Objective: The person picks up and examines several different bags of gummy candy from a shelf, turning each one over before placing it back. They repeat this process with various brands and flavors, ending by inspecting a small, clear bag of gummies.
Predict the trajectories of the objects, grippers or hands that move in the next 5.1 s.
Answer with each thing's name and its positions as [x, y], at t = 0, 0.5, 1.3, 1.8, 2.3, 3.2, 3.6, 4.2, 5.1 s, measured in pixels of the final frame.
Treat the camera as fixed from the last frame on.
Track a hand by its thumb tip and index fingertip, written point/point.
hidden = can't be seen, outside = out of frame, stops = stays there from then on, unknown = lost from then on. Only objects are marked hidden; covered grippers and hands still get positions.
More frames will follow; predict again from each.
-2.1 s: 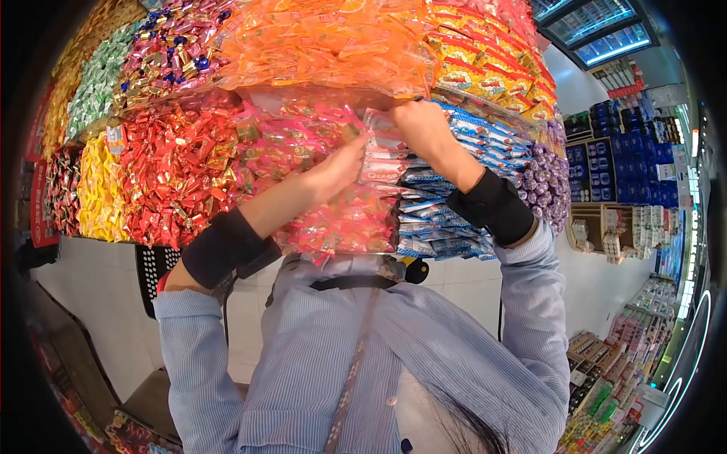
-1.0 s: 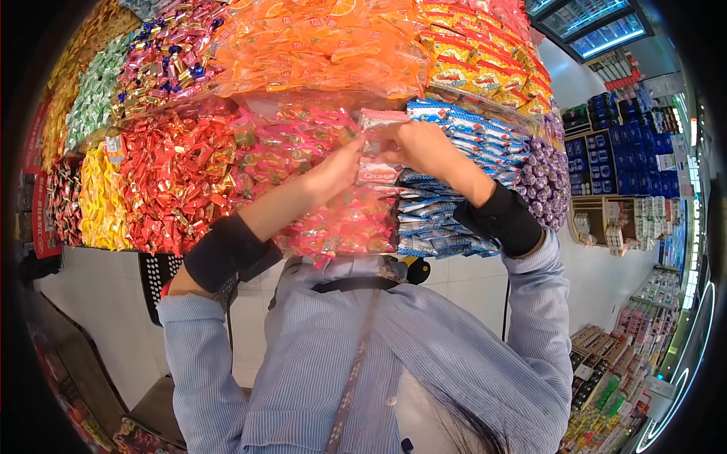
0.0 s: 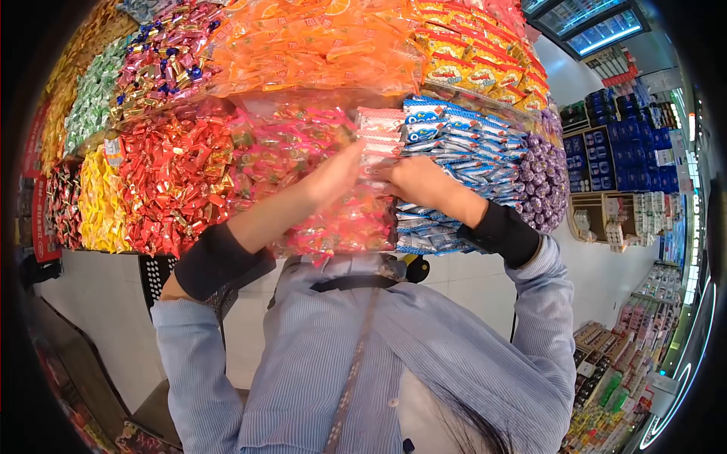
right hand: [383, 190]/[382, 179] [377, 170]/[391, 169] [482, 147]/[465, 150] [467, 200]/[450, 197] [491, 214]/[478, 211] [519, 213]/[510, 209] [523, 205]/[513, 201] [531, 196]/[522, 192] unknown

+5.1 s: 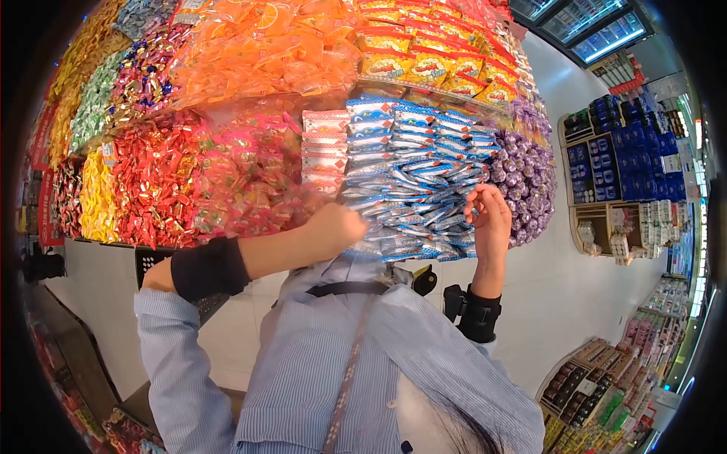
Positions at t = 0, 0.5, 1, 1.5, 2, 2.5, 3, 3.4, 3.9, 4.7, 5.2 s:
small clear gummy bag with pink edges: hidden hidden hidden hidden [303, 208] [234, 199] [198, 188] [198, 182] [192, 177] [198, 189] [201, 189]
left hand: [354, 234]/[357, 228] [366, 220]/[367, 209] [238, 182]/[238, 173] [191, 196]/[193, 186] [173, 192]/[177, 183] [180, 204]/[193, 193] [182, 188]/[191, 179] [190, 180]/[198, 173] [194, 154]/[202, 150] [185, 177]/[193, 170] [188, 176]/[202, 178]

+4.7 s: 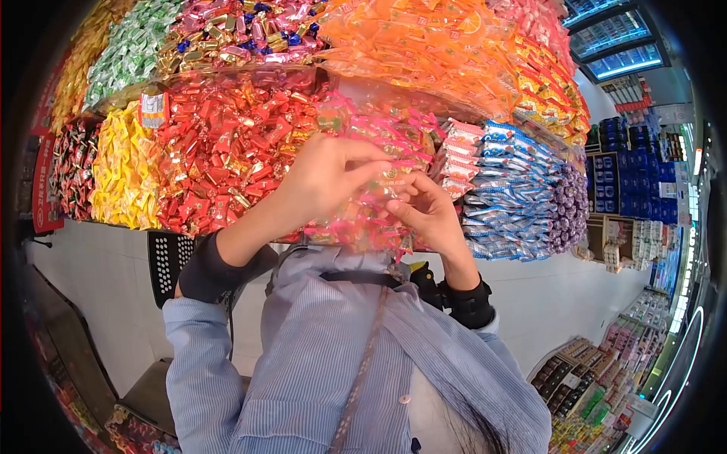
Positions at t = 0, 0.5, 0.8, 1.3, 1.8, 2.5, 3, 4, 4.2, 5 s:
small clear gummy bag with pink edges: [390, 187] [395, 188] [397, 186] [388, 191] [386, 193] [384, 193] [383, 192] [384, 196] [384, 196] [393, 215]
left hand: [382, 170]/[381, 162] [386, 170]/[388, 173] [388, 172]/[389, 177] [378, 168]/[381, 171] [379, 170]/[381, 174] [378, 169]/[378, 175] [376, 170]/[377, 174] [375, 171]/[378, 177] [376, 172]/[378, 177] [385, 209]/[410, 195]
right hand: [390, 200]/[392, 193] [394, 202]/[398, 202] [395, 206]/[391, 193] [396, 208]/[389, 200] [396, 210]/[389, 203] [394, 209]/[386, 203] [392, 209]/[384, 203] [393, 215]/[386, 206] [393, 215]/[387, 207] [405, 217]/[388, 210]

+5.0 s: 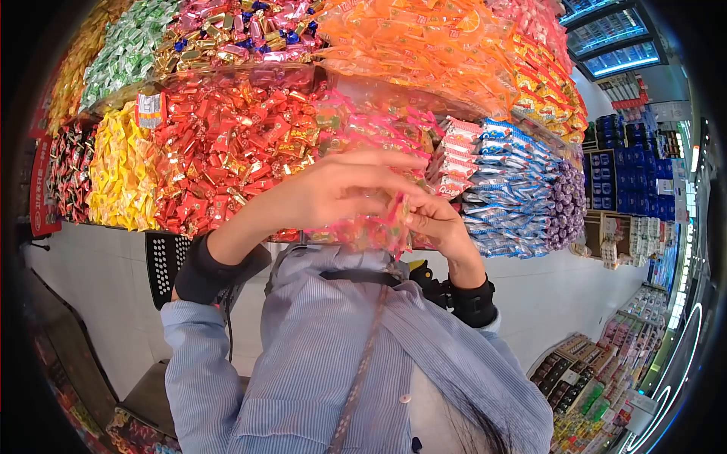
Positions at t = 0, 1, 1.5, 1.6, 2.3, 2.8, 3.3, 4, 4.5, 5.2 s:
small clear gummy bag with pink edges: [394, 213] [390, 204] [403, 188] [402, 188] [396, 206] [391, 192] [387, 197] hidden hidden hidden
left hand: [387, 207]/[411, 194] [382, 186]/[379, 184] [373, 184]/[367, 183] [372, 185]/[365, 184] [373, 190]/[381, 182] [377, 177]/[381, 178] [376, 186]/[381, 183] [404, 186]/[402, 170] [473, 209]/[477, 194] [456, 212]/[461, 202]
right hand: [405, 215]/[389, 209] [393, 224]/[385, 216] [423, 194]/[412, 192] [421, 195]/[413, 196] [410, 216]/[395, 203] [397, 211]/[402, 189] [393, 215]/[395, 195] [500, 208]/[494, 202] [535, 213]/[527, 207] [536, 215]/[529, 210]

